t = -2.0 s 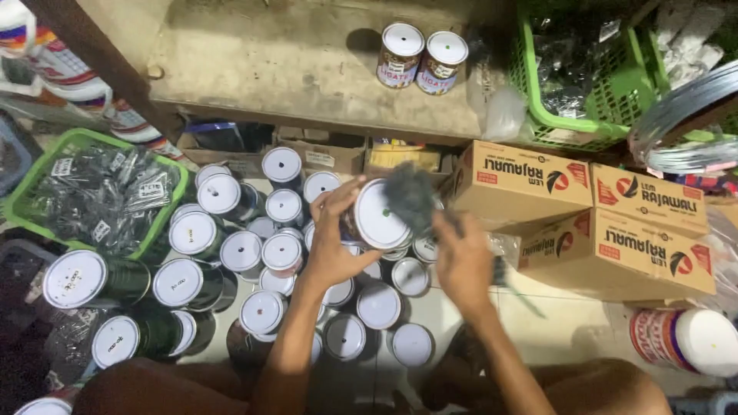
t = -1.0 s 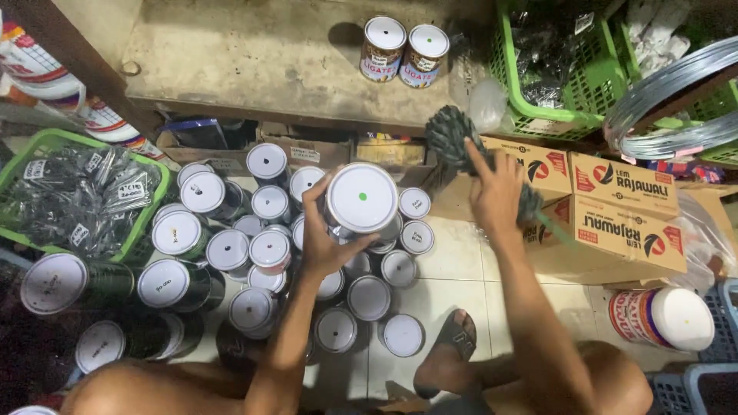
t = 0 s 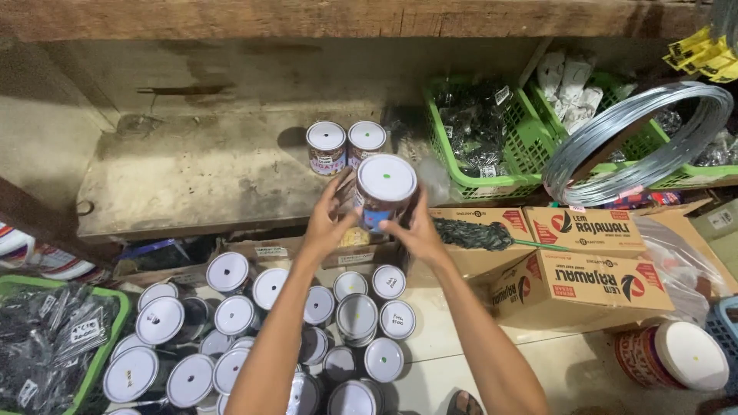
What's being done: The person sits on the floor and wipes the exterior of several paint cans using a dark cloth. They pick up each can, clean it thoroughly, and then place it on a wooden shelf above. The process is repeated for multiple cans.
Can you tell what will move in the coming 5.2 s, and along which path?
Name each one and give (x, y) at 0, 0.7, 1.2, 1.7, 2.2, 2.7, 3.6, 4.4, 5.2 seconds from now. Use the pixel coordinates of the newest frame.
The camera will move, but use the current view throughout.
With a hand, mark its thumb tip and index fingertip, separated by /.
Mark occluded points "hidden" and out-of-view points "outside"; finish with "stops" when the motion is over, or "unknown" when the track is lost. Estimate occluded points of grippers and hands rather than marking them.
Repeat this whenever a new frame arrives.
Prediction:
dark yarn duster with green handle: (473, 235) (473, 235) (473, 235) (473, 235) (473, 235) (473, 235) (473, 235) (473, 235) (446, 229)
Ligatex paint can with green dot on lid: (384, 191) (370, 111) (369, 116) (371, 117) (370, 119) (367, 141) stops
Ligatex paint can with green dot on lid: (383, 361) (383, 361) (383, 361) (383, 361) (383, 361) (383, 361) (383, 361) (397, 359) (341, 342)
left hand: (361, 217)/(350, 172) (361, 133)/(349, 118) (363, 152)/(344, 124) (364, 149)/(340, 123) (360, 151)/(342, 124) (333, 280)/(321, 255) (328, 377)/(325, 352) (377, 381)/(361, 340) (300, 347)/(337, 335)
right hand: (375, 228)/(418, 181) (381, 129)/(394, 84) (367, 152)/(388, 111) (368, 156)/(386, 111) (366, 156)/(387, 115) (384, 230)/(399, 199) (390, 384)/(395, 346) (406, 388)/(385, 327) (469, 251)/(474, 217)

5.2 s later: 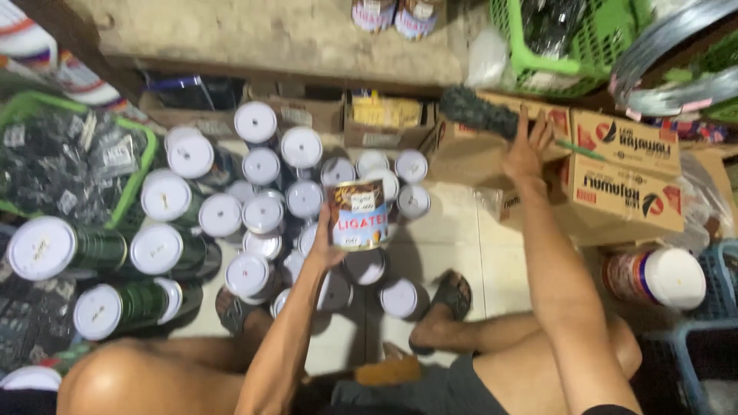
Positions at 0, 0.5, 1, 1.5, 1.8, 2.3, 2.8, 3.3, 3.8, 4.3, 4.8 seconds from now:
dark yarn duster with green handle: (490, 118) (456, 104) (381, 177) (348, 182) (369, 171) (369, 175) (386, 211) (366, 223) (380, 191) (380, 190) (388, 191)
Ligatex paint can with green dot on lid: (359, 214) (347, 187) (330, 191) (320, 196) (329, 190) (328, 189) (349, 196) (346, 196) (331, 201) (337, 202) (346, 205)
left hand: (325, 207)/(358, 206) (308, 172)/(348, 167) (291, 185)/(327, 176) (292, 184)/(315, 180) (300, 178)/(318, 173) (299, 184)/(316, 170) (360, 228)/(328, 165) (332, 214)/(340, 181) (291, 190)/(324, 174) (302, 187)/(334, 176) (312, 199)/(339, 184)
right hand: (506, 146)/(523, 109) (475, 150)/(483, 121) (406, 224)/(406, 205) (381, 238)/(382, 209) (393, 227)/(390, 206) (385, 230)/(393, 214) (397, 247)/(396, 219) (397, 259)/(392, 238) (402, 230)/(394, 216) (400, 235)/(397, 217) (407, 234)/(409, 215)

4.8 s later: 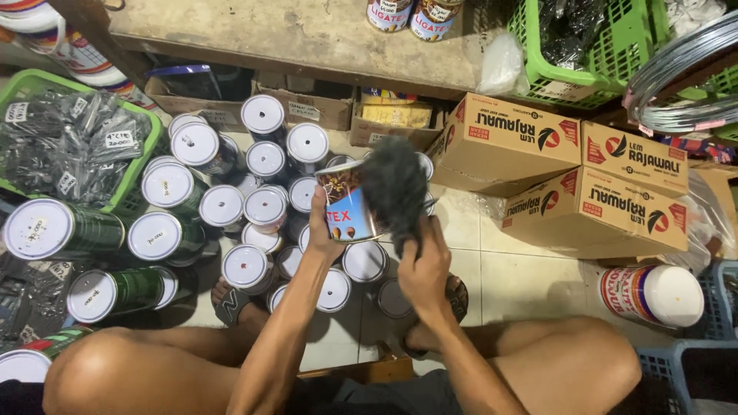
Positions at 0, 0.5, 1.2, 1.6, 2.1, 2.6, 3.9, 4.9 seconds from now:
dark yarn duster with green handle: (395, 190) (402, 185) (407, 182) (343, 215) (347, 209) (350, 208) (378, 200) (393, 192)
Ligatex paint can with green dot on lid: (351, 202) (355, 201) (351, 196) (353, 185) (359, 182) (365, 189) (338, 201) (345, 196)
left hand: (317, 194)/(345, 180) (316, 194)/(348, 177) (325, 192)/(335, 162) (324, 189)/(337, 164) (320, 190)/(336, 173) (336, 196)/(350, 177) (312, 190)/(342, 169) (303, 186)/(347, 170)
right hand: (413, 235)/(415, 216) (413, 227)/(400, 219) (417, 232)/(411, 214) (368, 261)/(370, 243) (371, 255)/(370, 235) (370, 255)/(371, 229) (398, 245)/(394, 226) (404, 245)/(409, 219)

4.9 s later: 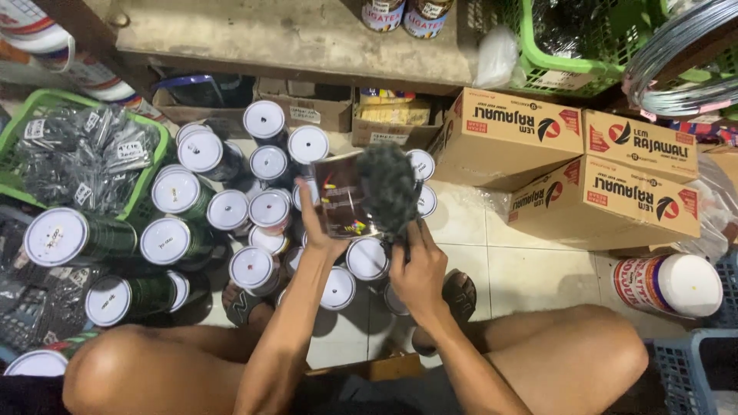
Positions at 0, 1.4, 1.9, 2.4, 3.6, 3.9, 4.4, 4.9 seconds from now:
dark yarn duster with green handle: (389, 190) (442, 166) (422, 175) (399, 180) (433, 183) (403, 179) (396, 197) (422, 179)
Ligatex paint can with green dot on lid: (344, 196) (347, 177) (352, 204) (349, 198) (360, 193) (355, 197) (350, 198) (363, 180)
left hand: (302, 187)/(345, 171) (319, 169)/(345, 160) (318, 199)/(342, 176) (313, 194)/(342, 177) (328, 196)/(351, 172) (318, 192)/(345, 172) (319, 193)/(346, 173) (325, 195)/(362, 166)
right hand: (401, 241)/(406, 216) (442, 209)/(444, 182) (422, 219)/(412, 208) (409, 228)/(398, 217) (435, 226)/(435, 199) (417, 226)/(411, 202) (407, 235)/(404, 213) (412, 227)/(404, 214)

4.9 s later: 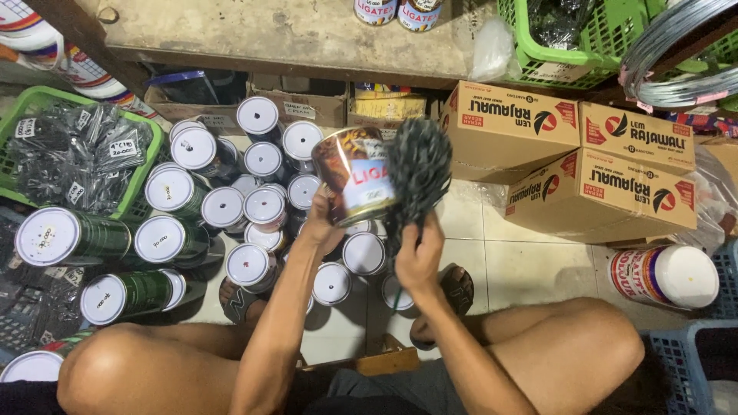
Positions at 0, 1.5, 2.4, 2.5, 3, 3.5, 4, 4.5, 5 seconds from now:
dark yarn duster with green handle: (417, 173) (380, 186) (370, 206) (405, 168) (457, 122) (509, 109) stops
Ligatex paint can with green dot on lid: (356, 175) (348, 186) (369, 177) (370, 185) (365, 175) (373, 119) (450, 8) outside outside
left hand: (318, 191)/(356, 161) (330, 187)/(343, 154) (375, 215)/(342, 147) (373, 211)/(356, 149) (373, 207)/(338, 141) (393, 160)/(340, 76) (448, 55)/outside outside outside
right hand: (407, 222)/(399, 209) (403, 234)/(395, 215) (407, 246)/(402, 236) (422, 215)/(421, 217) (469, 164)/(474, 142) (460, 105)/(486, 64) (449, 46)/outside outside outside

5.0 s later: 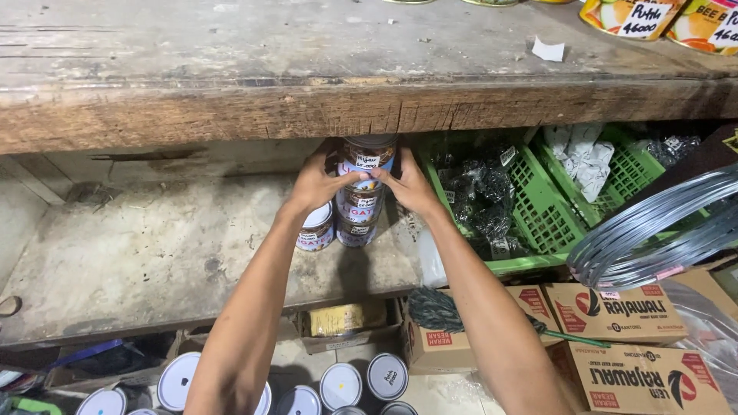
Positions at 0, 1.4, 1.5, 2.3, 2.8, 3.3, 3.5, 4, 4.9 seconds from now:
dark yarn duster with green handle: (455, 314) (455, 314) (455, 314) (455, 314) (455, 314) (420, 316) outside outside outside
left hand: (363, 186)/(343, 153) outside outside outside outside outside outside outside outside
right hand: (373, 173)/(389, 146) outside outside outside (429, 380)/(438, 345) (455, 354)/(453, 322) outside outside outside

